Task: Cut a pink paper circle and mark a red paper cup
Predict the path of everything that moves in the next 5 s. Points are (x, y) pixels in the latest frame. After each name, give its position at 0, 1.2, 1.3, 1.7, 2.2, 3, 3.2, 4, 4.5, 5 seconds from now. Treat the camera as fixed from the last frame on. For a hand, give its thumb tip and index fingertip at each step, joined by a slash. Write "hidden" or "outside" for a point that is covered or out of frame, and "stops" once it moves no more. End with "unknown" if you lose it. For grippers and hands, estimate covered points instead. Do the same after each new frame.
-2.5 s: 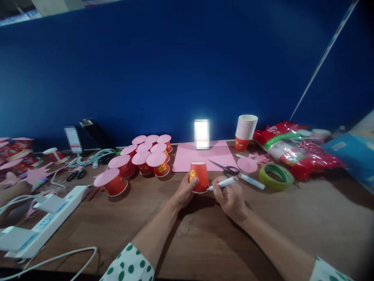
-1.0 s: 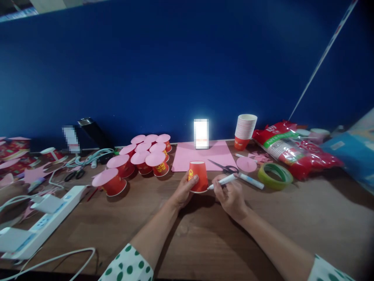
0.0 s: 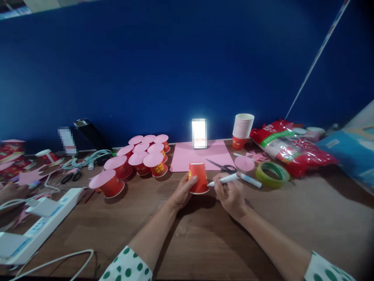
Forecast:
red paper cup: (198, 178) (195, 177) (194, 176) (193, 173) (194, 172) (193, 172) (192, 174) (185, 174) stops
white marker pen: (224, 180) (228, 175) (229, 173) (219, 177) (216, 178) (210, 180) (208, 181) (206, 183) stops
left hand: (197, 177)/(202, 175) (190, 174)/(199, 174) (187, 171)/(197, 173) (186, 168)/(194, 168) (187, 168)/(195, 166) (187, 170)/(194, 168) (186, 170)/(193, 169) (177, 171)/(184, 167) stops
right hand: (217, 180)/(215, 182) (221, 174)/(218, 175) (221, 173)/(217, 170) (215, 177)/(211, 170) (212, 179)/(209, 170) (210, 182)/(206, 172) (209, 185)/(203, 173) (207, 186)/(204, 177) (208, 187)/(203, 180) (209, 187)/(202, 180)

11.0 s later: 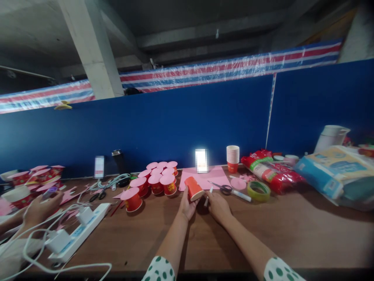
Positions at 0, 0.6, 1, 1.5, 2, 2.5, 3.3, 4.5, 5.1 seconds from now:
white marker pen: (208, 198) (209, 196) (211, 195) (210, 194) (212, 193) (216, 190) (216, 192) (213, 198) (214, 196)
left hand: (188, 186)/(193, 184) (188, 186)/(193, 185) (197, 189)/(197, 186) (199, 190)/(199, 185) (201, 192)/(200, 185) (196, 190)/(195, 186) (191, 186)/(198, 185) (193, 187)/(200, 189) (196, 188)/(200, 186)
right hand: (210, 203)/(205, 195) (211, 200)/(207, 191) (207, 197)/(206, 188) (207, 197)/(206, 187) (209, 195)/(207, 185) (213, 191)/(211, 182) (212, 192)/(211, 190) (209, 196)/(207, 197) (210, 195)/(208, 197)

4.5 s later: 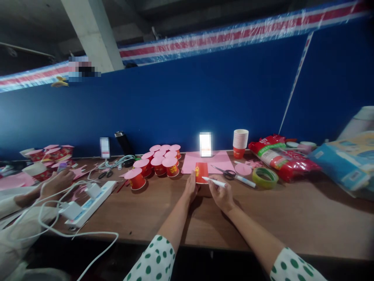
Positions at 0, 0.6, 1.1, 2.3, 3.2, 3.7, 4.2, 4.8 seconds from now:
white marker pen: (214, 182) (216, 180) (218, 179) (223, 176) (223, 176) (224, 176) (218, 180) (215, 182)
right hand: (210, 180)/(209, 181) (212, 179)/(210, 181) (214, 177)/(212, 178) (220, 174)/(217, 174) (219, 174)/(217, 174) (219, 174)/(217, 174) (214, 179)/(211, 177) (212, 181)/(210, 179)

